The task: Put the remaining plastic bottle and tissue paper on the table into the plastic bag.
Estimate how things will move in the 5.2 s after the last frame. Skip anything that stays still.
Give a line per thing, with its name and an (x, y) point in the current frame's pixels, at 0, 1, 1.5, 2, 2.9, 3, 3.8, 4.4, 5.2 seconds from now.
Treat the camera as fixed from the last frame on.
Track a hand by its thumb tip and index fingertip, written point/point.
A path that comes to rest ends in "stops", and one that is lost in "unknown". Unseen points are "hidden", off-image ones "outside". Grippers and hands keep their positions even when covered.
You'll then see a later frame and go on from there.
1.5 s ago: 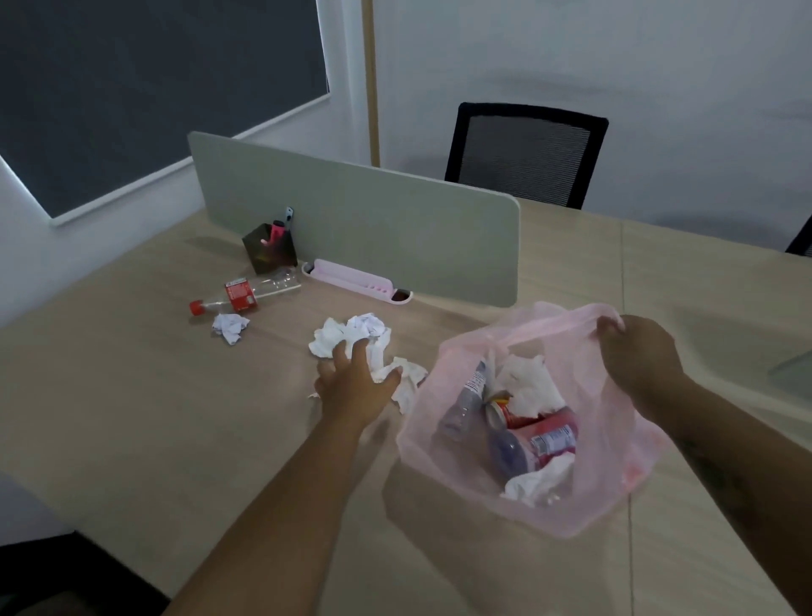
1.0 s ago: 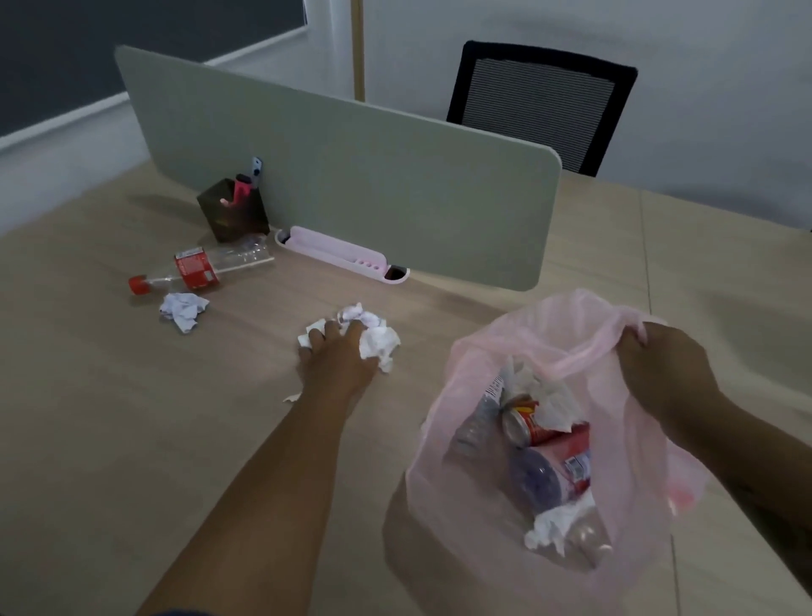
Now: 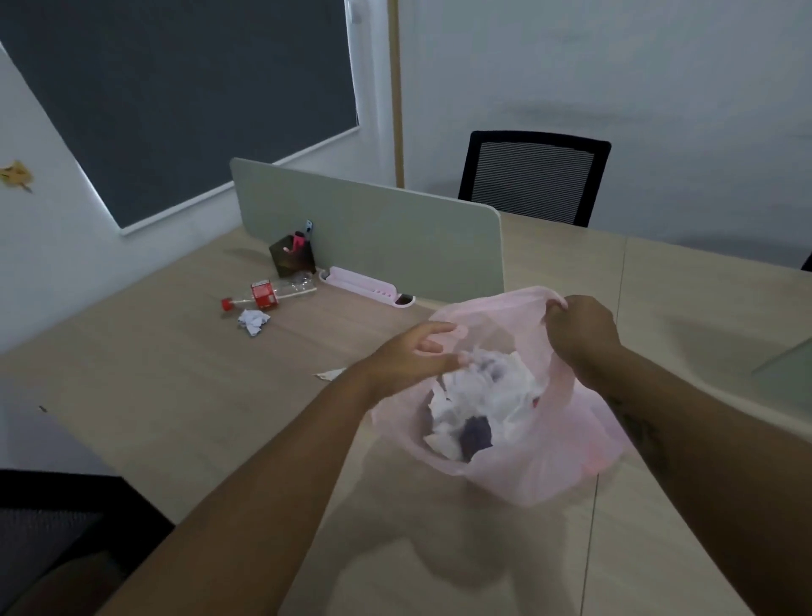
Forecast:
pink plastic bag: (507, 400) (481, 409) (434, 413) (360, 389) (277, 354) (281, 353) (309, 372) (320, 385) (370, 433)
small white tissue scrap: (331, 375) (386, 344) hidden hidden hidden hidden hidden hidden hidden
clear cola bottle with red label: (268, 293) (268, 293) (268, 293) (268, 293) (276, 290) (280, 290) (298, 328) (395, 390) (395, 390)
crumpled white paper ball: (254, 321) (254, 321) (254, 321) (254, 321) (256, 323) (259, 324) (237, 313) (339, 339) hidden
left hand: (465, 356)/(459, 332) (385, 345)/(379, 351) (300, 377)/(288, 367) (219, 351)/(211, 329) (247, 335)/(263, 299) (250, 336)/(265, 304) (223, 327)/(233, 322) (327, 336)/(322, 331) (327, 390)/(290, 404)
right hand: (558, 300)/(547, 322) (510, 321)/(503, 344) (441, 322)/(428, 340) (348, 299)/(340, 314) (289, 299)/(282, 318) (289, 299)/(288, 321) (339, 314)/(336, 338) (354, 333)/(355, 358) (474, 391)/(457, 418)

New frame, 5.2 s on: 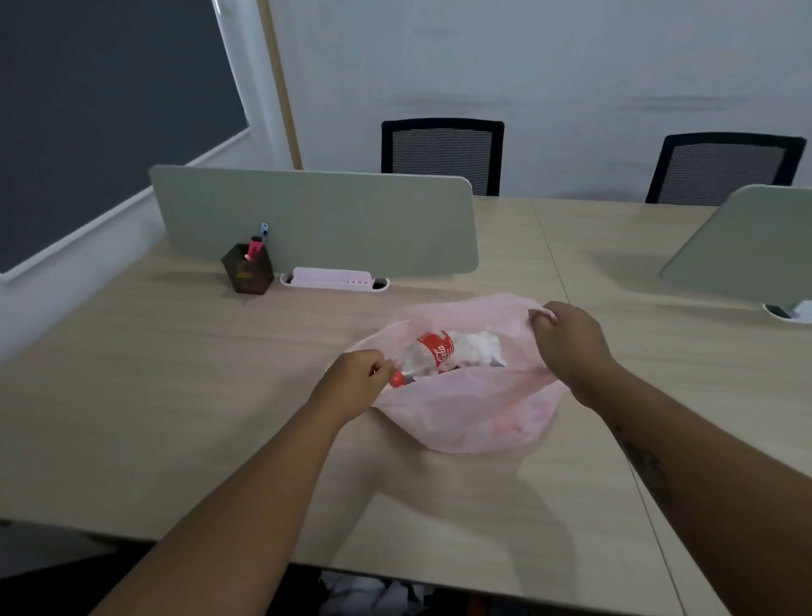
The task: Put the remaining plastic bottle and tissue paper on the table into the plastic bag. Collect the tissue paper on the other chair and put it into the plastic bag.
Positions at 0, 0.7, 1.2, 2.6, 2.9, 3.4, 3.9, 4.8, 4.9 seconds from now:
pink plastic bag: (463, 378) (511, 397) (528, 425) (473, 433) (464, 435) (459, 433) (463, 433) (471, 422) (465, 425)
large crumpled white tissue: (362, 593) (362, 593) (362, 593) (362, 593) outside outside (330, 611) (408, 497) (408, 497)
left hand: (395, 361)/(369, 382) (436, 550)/(390, 518) outside outside outside outside outside (286, 580)/(287, 602) outside
right hand: (546, 312)/(544, 335) (552, 352)/(554, 368) (529, 411)/(544, 423) (446, 402)/(440, 394) (425, 400)/(426, 397) (423, 401)/(423, 399) (432, 412)/(436, 411) (444, 396)/(449, 396) (435, 410)/(440, 410)

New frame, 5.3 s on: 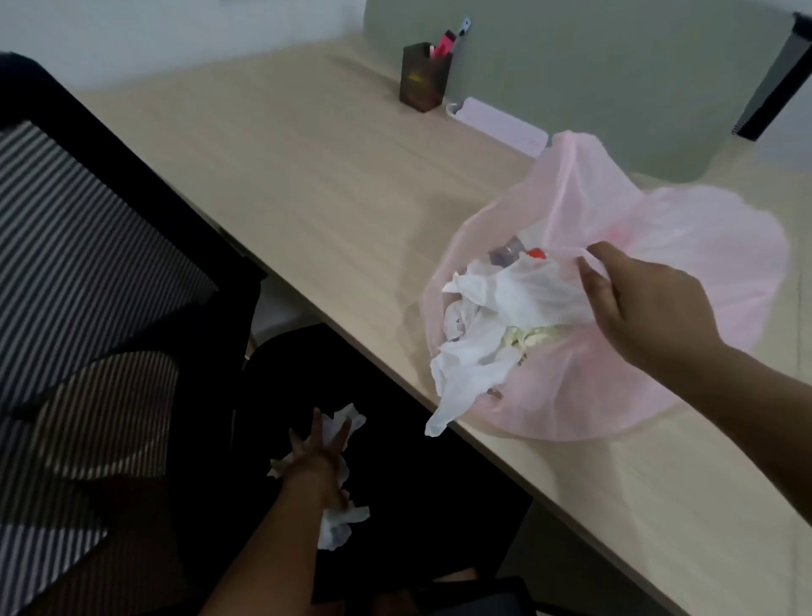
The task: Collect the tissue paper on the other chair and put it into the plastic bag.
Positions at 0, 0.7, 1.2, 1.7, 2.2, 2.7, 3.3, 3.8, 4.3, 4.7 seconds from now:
pink plastic bag: (596, 292) (626, 272) (660, 262) (619, 276) (594, 300) (644, 265) (638, 257) (706, 276) outside outside
large crumpled white tissue: (492, 324) (492, 324) (492, 324) (492, 324) (492, 324) (492, 324) (495, 280) (518, 292) hidden hidden
crumpled white tissue: (337, 521) (364, 399) (515, 274) (515, 274) (515, 274) (515, 274) hidden hidden hidden hidden
small white tissue piece: hidden (346, 429) (346, 429) (346, 429) (345, 442) (511, 151) hidden hidden hidden hidden
left hand: (356, 506)/(347, 418) (359, 380)/(352, 380) (525, 202)/(536, 185) (338, 441)/(321, 393) (333, 443)/(341, 440) (413, 293)/(418, 276) (458, 302)/(452, 315) (495, 274)/(469, 277) outside outside
right hand: (585, 265)/(589, 262) (612, 233)/(616, 244) (670, 210)/(683, 238) (623, 223)/(639, 242) (595, 261)/(607, 274) (646, 212)/(670, 229) outside outside outside outside

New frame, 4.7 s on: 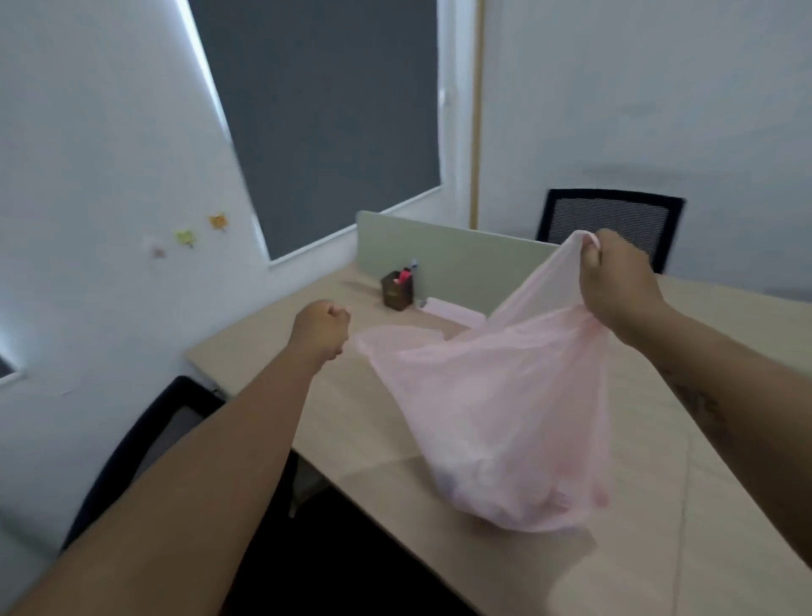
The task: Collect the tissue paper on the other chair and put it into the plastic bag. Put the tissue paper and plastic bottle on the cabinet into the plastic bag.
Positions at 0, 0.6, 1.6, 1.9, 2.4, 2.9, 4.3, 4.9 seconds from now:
pink plastic bag: (507, 413) (446, 415) (491, 430) (510, 429) (507, 320) outside hidden hidden
black mesh office chair: (165, 451) (149, 549) (287, 564) (313, 577) (279, 541) (279, 541) hidden hidden
left hand: (344, 309)/(341, 327) (125, 526)/(90, 534) (265, 561)/(229, 572) (306, 550)/(242, 573) (240, 323)/(215, 341) unknown
right hand: (591, 238)/(587, 260) (448, 248)/(457, 265) (522, 272)/(520, 286) (519, 249)/(513, 271) outside outside outside outside

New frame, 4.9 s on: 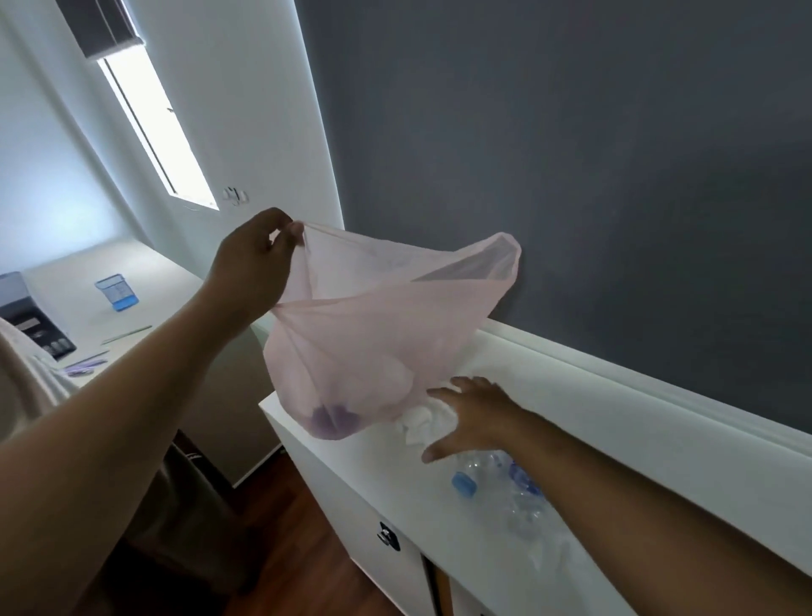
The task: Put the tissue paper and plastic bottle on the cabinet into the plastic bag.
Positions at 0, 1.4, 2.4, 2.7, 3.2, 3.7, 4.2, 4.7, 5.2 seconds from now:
pink plastic bag: (374, 330) (390, 338) (421, 380) (414, 375) (405, 375) (414, 375) (405, 375) (395, 363) (418, 377)
white tissue wad: (425, 423) (347, 298) (400, 382) hidden hidden hidden hidden hidden hidden
clear bottle with blue label: (525, 489) hidden (543, 481) (473, 346) (377, 356) stops
clear bottle with white label and blue cap: (477, 470) (477, 470) (477, 470) (477, 470) (477, 470) (489, 459) (441, 349) (436, 341) (436, 341)
left hand: (294, 218)/(296, 241) (307, 246)/(313, 267) (357, 278)/(349, 295) (344, 274)/(343, 294) (315, 283)/(316, 299) (342, 280)/(339, 293) (339, 267)/(335, 287) (334, 271)/(328, 287) (406, 282)/(398, 292)
right hand: (423, 457)/(429, 385) (336, 316)/(347, 295) (561, 496)/(517, 451) (471, 377)/(458, 328) (468, 382)/(464, 373) (519, 458)/(484, 414) (460, 370)/(458, 331) (472, 364)/(478, 362) (580, 573)/(534, 463)

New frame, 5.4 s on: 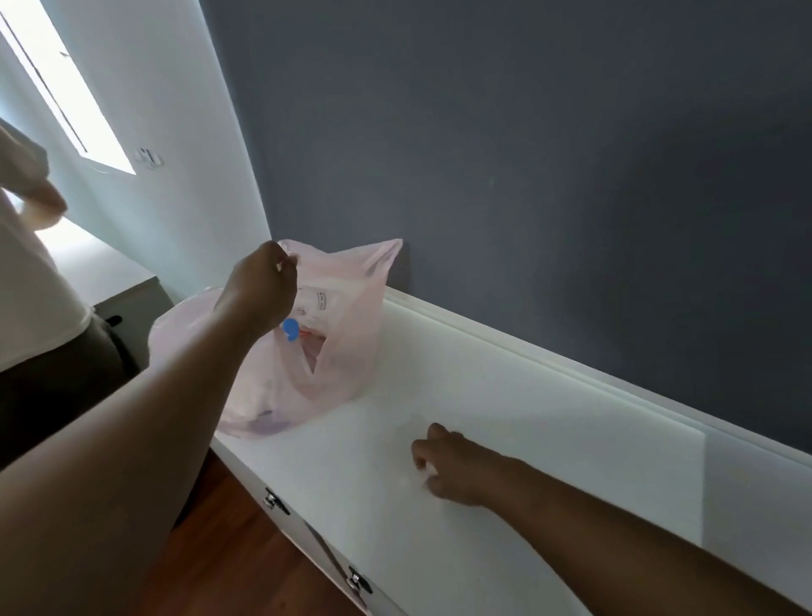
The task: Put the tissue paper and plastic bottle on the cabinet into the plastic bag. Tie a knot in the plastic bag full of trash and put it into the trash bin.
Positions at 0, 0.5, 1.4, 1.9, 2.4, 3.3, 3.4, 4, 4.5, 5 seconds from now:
pink plastic bag: (298, 345) (273, 342) (316, 265) (450, 295) (408, 350) (409, 415) (407, 401) (398, 402) (382, 394) (369, 385)
long crumpled white tissue: (425, 467) (286, 299) hidden hidden hidden (377, 373) stops
left hand: (288, 251)/(286, 262) (199, 250)/(202, 269) (141, 93)/(156, 118) (322, 139)/(338, 151) (322, 210)/(336, 212) (323, 264)/(319, 272) (312, 236)/(319, 248) (301, 243)/(321, 247) (289, 223)/(315, 243) (293, 253)/(306, 236)
right hand: (429, 485)/(425, 468) (279, 290)/(288, 280) (441, 194)/(439, 206) (647, 231)/(624, 229) (619, 335)/(610, 346) (695, 384)/(660, 386) (704, 383)/(675, 383) (479, 502)/(611, 449) (428, 442)/(543, 424) (670, 456)/(604, 455)

